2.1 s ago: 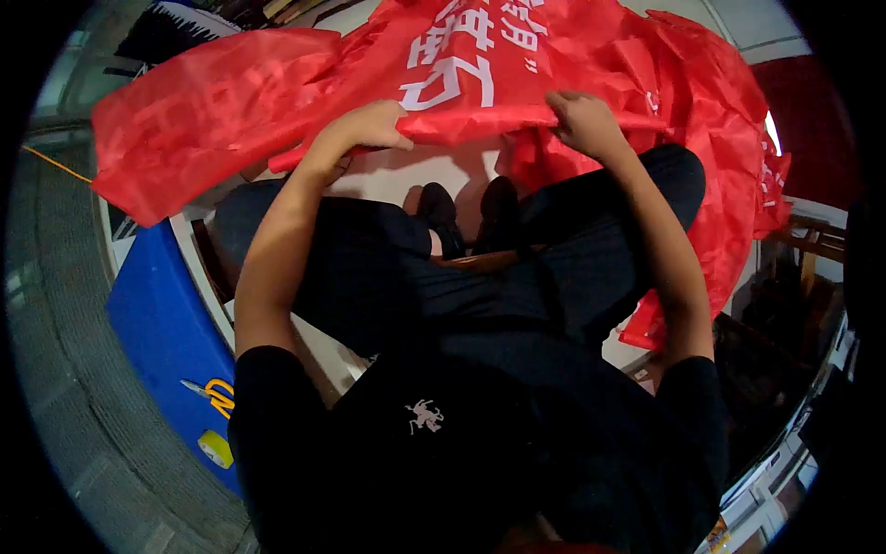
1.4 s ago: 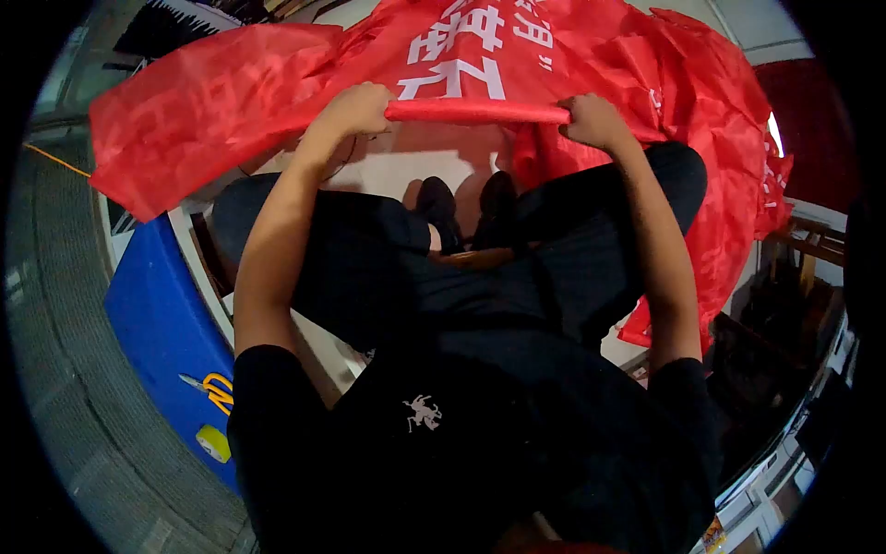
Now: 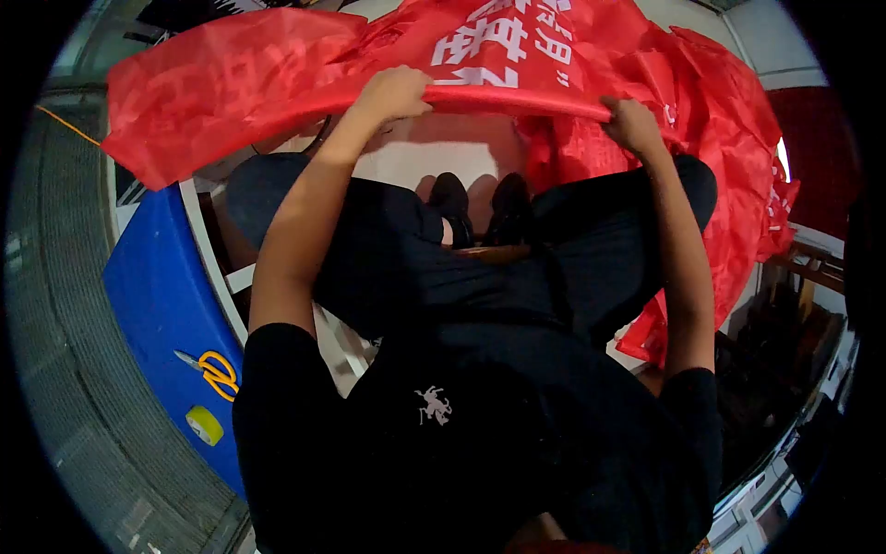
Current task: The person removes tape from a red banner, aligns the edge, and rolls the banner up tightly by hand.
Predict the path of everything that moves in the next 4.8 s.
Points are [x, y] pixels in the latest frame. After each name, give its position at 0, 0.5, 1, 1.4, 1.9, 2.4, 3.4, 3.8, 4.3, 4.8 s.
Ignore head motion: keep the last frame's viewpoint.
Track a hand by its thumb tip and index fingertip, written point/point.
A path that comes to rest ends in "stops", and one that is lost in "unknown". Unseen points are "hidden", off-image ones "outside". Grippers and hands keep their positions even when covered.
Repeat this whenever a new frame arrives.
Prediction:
red banner with white lettering: [491, 83] [493, 86] [493, 82] [489, 64] [489, 67] [488, 69] [515, 57] [529, 108] [532, 104] [521, 91]
left hand: [428, 108]/[428, 92] [377, 115]/[376, 102] [318, 92]/[317, 82] [282, 43]/[290, 37] [293, 44]/[299, 39] [383, 72]/[362, 35] [407, 77]/[410, 55] [340, 111]/[345, 98] [364, 106]/[369, 76] [311, 104]/[305, 87]
right hand: [606, 122]/[602, 108] [629, 142]/[623, 120] [684, 144]/[683, 132] [715, 128]/[711, 113] [687, 135]/[694, 138] [548, 103]/[551, 79] [595, 96]/[597, 73] [671, 205]/[668, 184] [655, 203]/[655, 182] [654, 180]/[657, 159]

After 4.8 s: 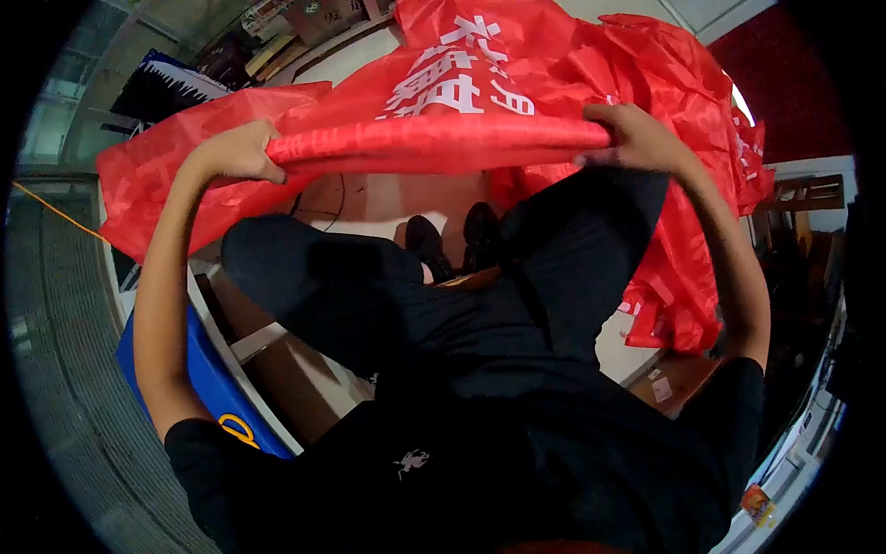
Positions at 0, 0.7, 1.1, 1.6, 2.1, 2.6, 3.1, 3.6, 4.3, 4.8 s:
left hand: [276, 179]/[269, 165] [302, 181]/[298, 159] [303, 163]/[303, 142] [299, 158]/[295, 143] [298, 168]/[295, 152] [290, 167]/[295, 145] [295, 163]/[294, 143] [292, 164]/[291, 149] [305, 157]/[306, 139] [311, 151]/[315, 126]
right hand: [592, 169]/[592, 149] [606, 146]/[602, 129] [609, 153]/[606, 136] [610, 148]/[608, 131] [613, 159]/[601, 135] [608, 161]/[602, 145] [600, 149]/[598, 132] [600, 152]/[597, 130] [588, 137]/[588, 119] [585, 169]/[575, 153]

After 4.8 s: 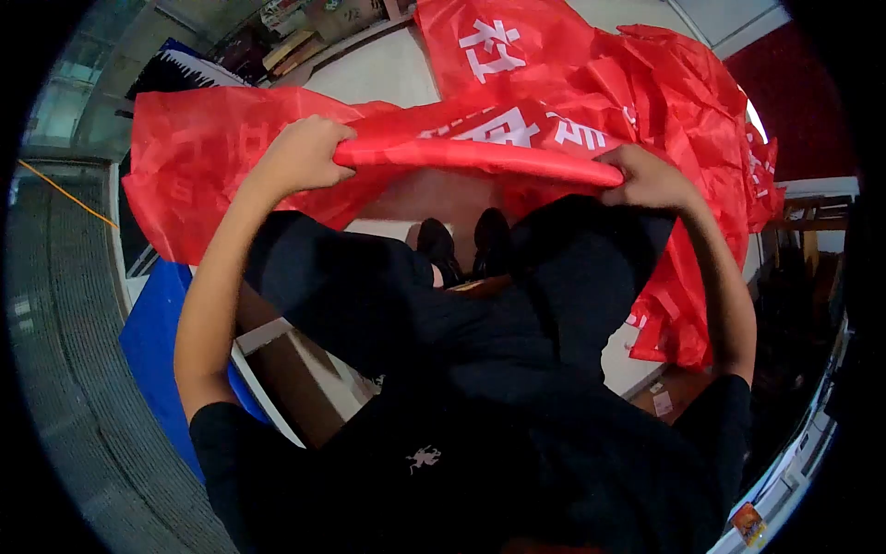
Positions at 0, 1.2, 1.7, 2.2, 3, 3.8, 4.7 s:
red banner with white lettering: [471, 144] hidden [659, 38] [564, 16] [596, 68] outside [518, 111]

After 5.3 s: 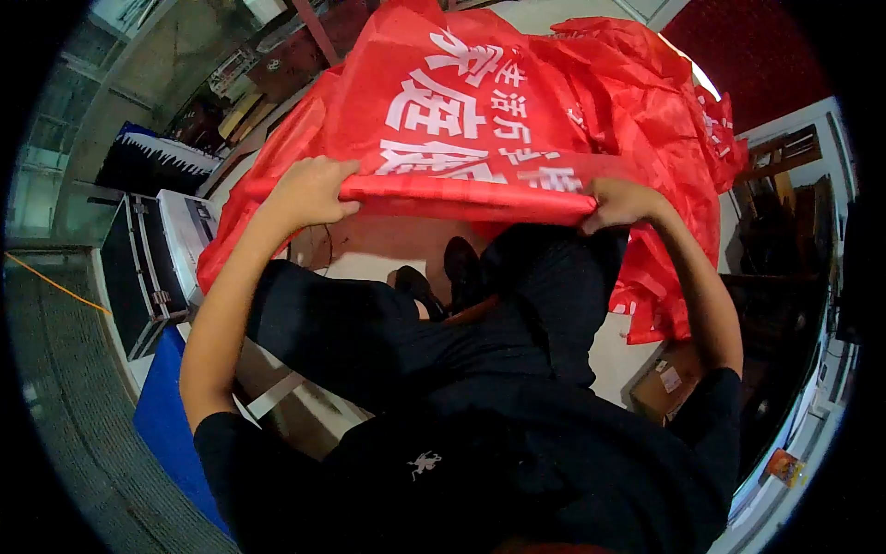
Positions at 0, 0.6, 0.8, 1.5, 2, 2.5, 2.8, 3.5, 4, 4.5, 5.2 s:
red banner with white lettering: [468, 166] [468, 161] [477, 176] [477, 187] [473, 198] [461, 217] [461, 208] [461, 197] [491, 186] [407, 199] [424, 198]
left hand: [347, 212]/[338, 195] [349, 195]/[352, 171] [366, 215]/[372, 188] [373, 219]/[370, 203] [370, 255]/[368, 238] [358, 267]/[348, 247] [358, 269]/[352, 250] [343, 256]/[331, 238] [355, 250]/[345, 234] [290, 270]/[267, 248] [219, 226]/[220, 228]
right hand: [586, 213]/[583, 200] [597, 236]/[589, 214] [609, 243]/[597, 223] [597, 266]/[593, 246] [590, 261]/[587, 245] [578, 274]/[568, 260] [582, 250]/[576, 232] [599, 217]/[603, 207] [645, 134]/[615, 149] [629, 164]/[625, 152] [640, 159]/[636, 152]

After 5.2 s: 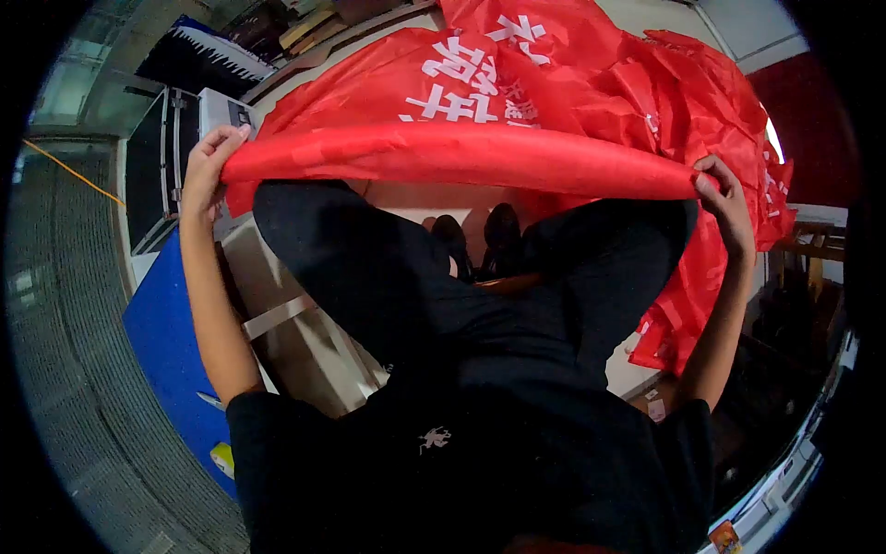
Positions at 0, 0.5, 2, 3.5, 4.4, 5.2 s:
red banner with white lettering: [457, 144] [483, 114] [435, 139] outside outside [419, 73]
left hand: [239, 133]/[241, 135] [198, 119]/[207, 113] [176, 147]/[181, 140] [268, 20]/outside [325, 142]/[347, 86] [332, 151]/[352, 114]
right hand: [699, 176]/[697, 168] [716, 159]/[719, 154] [663, 181]/[647, 183] unknown

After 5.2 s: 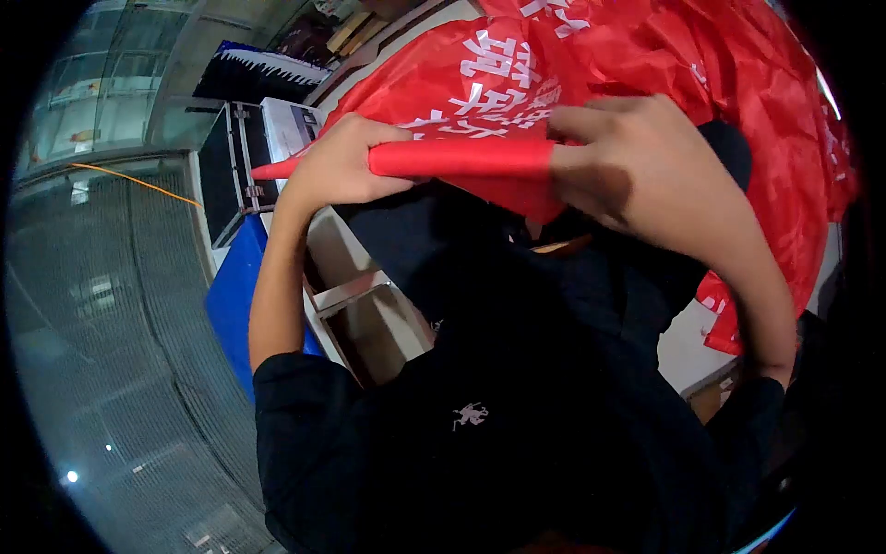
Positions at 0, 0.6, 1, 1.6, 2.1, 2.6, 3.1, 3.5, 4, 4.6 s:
red banner with white lettering: [454, 141] [434, 148] [440, 149] [468, 153] [476, 156] [465, 162] [461, 165] [460, 172] stops
left hand: [409, 188]/[417, 159] [429, 168]/[424, 152] [436, 164]/[430, 154] [437, 162]/[435, 150] [433, 161]/[431, 144] [427, 163]/[421, 142] [424, 163]/[421, 145] [424, 164]/[417, 152] stops
right hand: [576, 181]/[556, 165] [562, 215]/[546, 256] [556, 210]/[519, 216] [541, 243]/[540, 232] [570, 243]/[557, 211] [549, 250]/[531, 223] [549, 255]/[515, 230] [560, 251]/[521, 231] [544, 268]/[524, 249] [535, 271]/[513, 243]

